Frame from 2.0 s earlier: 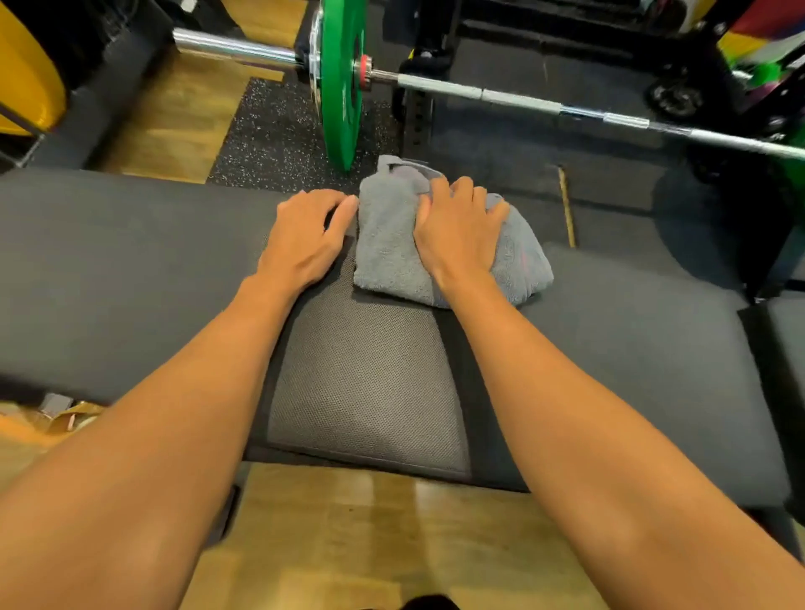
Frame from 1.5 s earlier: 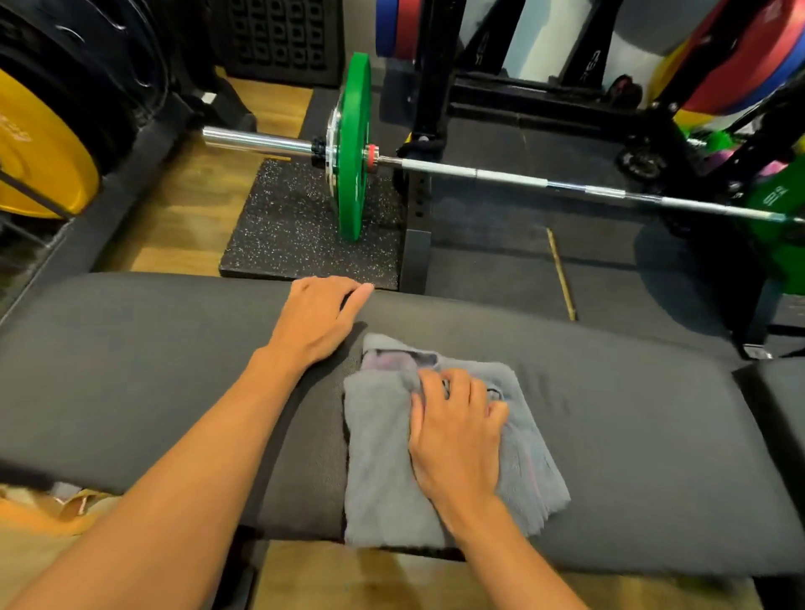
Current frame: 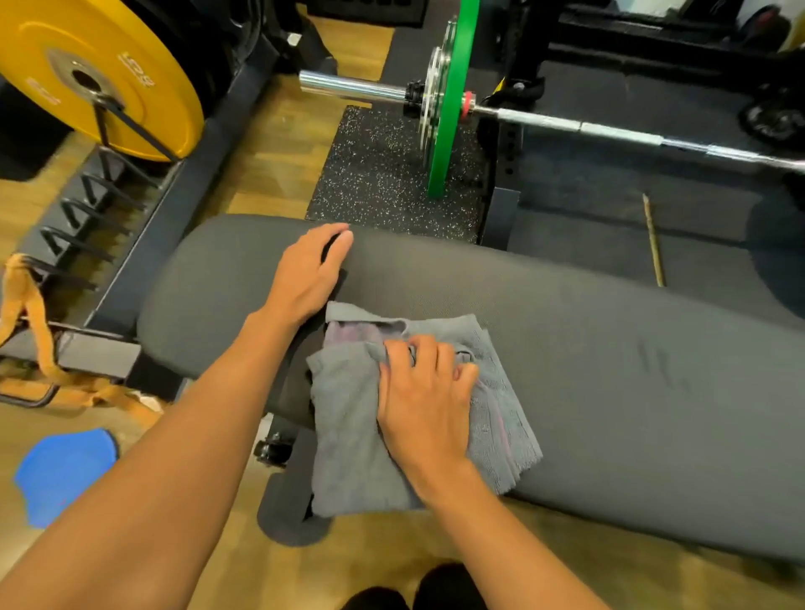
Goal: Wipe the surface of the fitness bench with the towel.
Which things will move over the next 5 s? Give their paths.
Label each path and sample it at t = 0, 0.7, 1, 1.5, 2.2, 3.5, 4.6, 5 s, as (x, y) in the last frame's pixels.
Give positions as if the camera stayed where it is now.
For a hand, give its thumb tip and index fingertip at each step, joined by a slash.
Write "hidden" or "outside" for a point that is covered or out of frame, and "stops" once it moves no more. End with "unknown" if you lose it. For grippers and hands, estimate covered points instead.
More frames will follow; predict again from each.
gray towel: (415, 413) (299, 395) (286, 257) (211, 347) (294, 303) (289, 215) (249, 159) (205, 119)
left hand: (344, 236)/(349, 230) (244, 235)/(252, 227) (186, 190)/(220, 200) (136, 206)/(174, 229) (255, 266)/(232, 229) (197, 140)/(208, 131) (63, 27)/(59, 33) outside
right hand: (394, 363)/(401, 358) (279, 356)/(292, 345) (279, 222)/(281, 216) (178, 310)/(192, 301) (293, 253)/(322, 222) (353, 154)/(354, 131) (416, 28)/outside outside

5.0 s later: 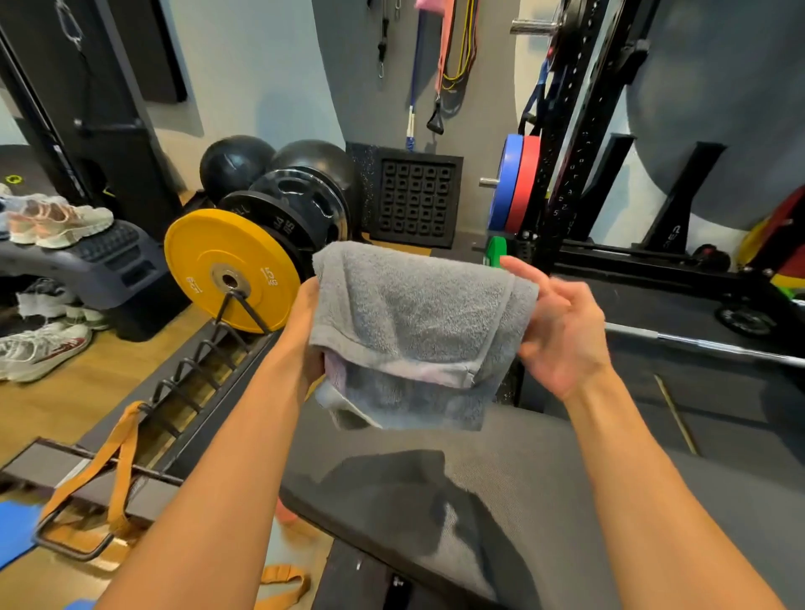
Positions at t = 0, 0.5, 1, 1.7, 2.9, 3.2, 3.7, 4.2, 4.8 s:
gray towel: (418, 333) (406, 341) (373, 438) (374, 428) outside outside (513, 530) (355, 452) (397, 448)
left hand: (335, 278)/(343, 288) (368, 343)/(356, 311) (282, 419)/(317, 420) (353, 398)/(349, 385) outside outside (480, 494)/(473, 468) (314, 406)/(316, 398) (375, 408)/(364, 393)
right hand: (534, 274)/(492, 271) (446, 308)/(452, 288) (439, 424)/(402, 414) (363, 402)/(362, 383) outside outside (482, 510)/(504, 467) (323, 418)/(340, 391) (383, 414)/(383, 388)

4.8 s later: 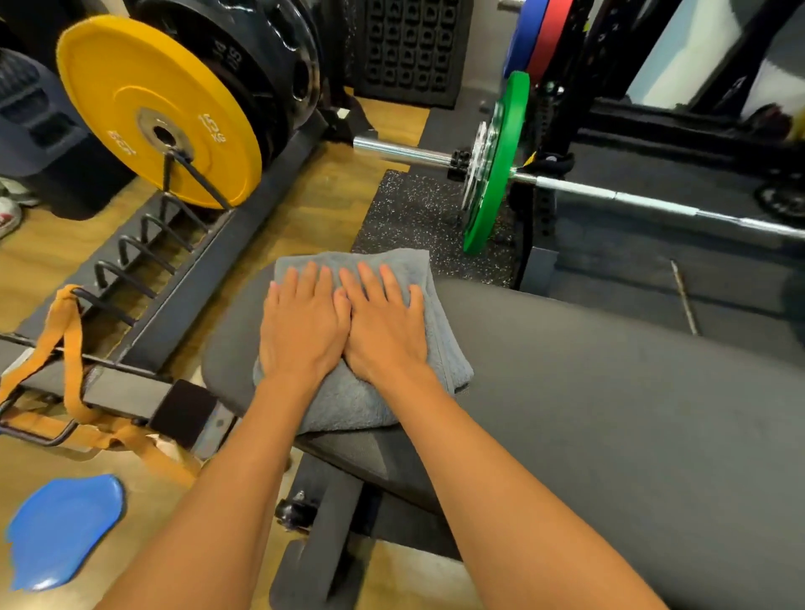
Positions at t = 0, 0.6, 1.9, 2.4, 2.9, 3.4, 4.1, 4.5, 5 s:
gray towel: (365, 340) outside outside outside outside outside outside outside outside
left hand: (334, 290)/(320, 271) outside outside outside outside outside outside outside unknown
right hand: (344, 298)/(346, 266) outside outside outside outside outside outside outside outside

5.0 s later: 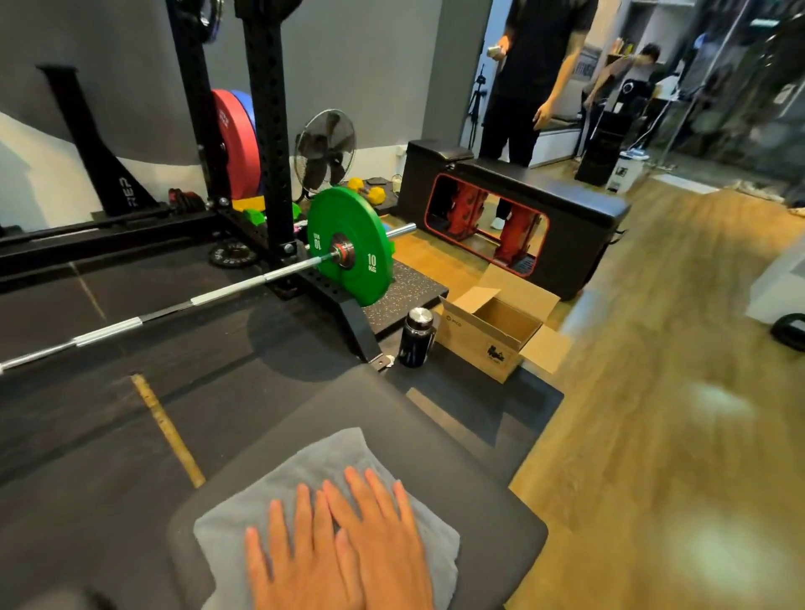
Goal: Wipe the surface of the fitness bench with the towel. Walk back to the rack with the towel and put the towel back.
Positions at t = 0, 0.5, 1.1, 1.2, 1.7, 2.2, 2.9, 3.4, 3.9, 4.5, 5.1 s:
gray towel: (327, 535) (366, 454) (275, 488) (244, 483) (360, 262) outside outside outside outside outside outside
right hand: outside/(338, 605) (297, 374)/(312, 352) (301, 450)/(318, 442) (287, 430)/(294, 423) (525, 117)/(484, 168) outside outside outside outside outside outside

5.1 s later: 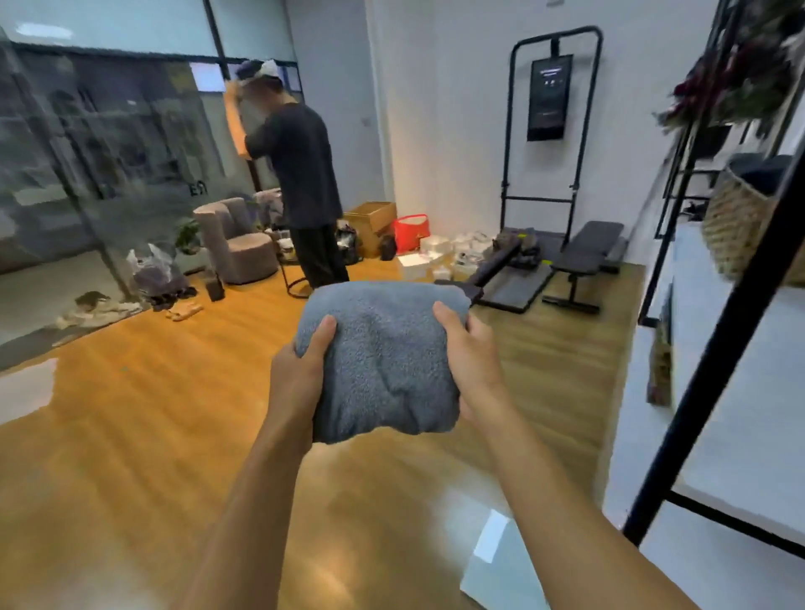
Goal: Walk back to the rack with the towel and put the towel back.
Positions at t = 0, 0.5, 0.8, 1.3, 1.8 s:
gray towel: (384, 360) (469, 272) (510, 288) (587, 359) (703, 486)
left hand: (333, 315)/(340, 335) (453, 237)/(458, 249) (511, 253)/(515, 266) (600, 331)/(607, 336) (712, 461)/(724, 451)
right hand: (434, 301)/(427, 306) (513, 254)/(514, 256) (548, 277)/(552, 284) (617, 384)/(616, 378) (729, 513)/(738, 518)

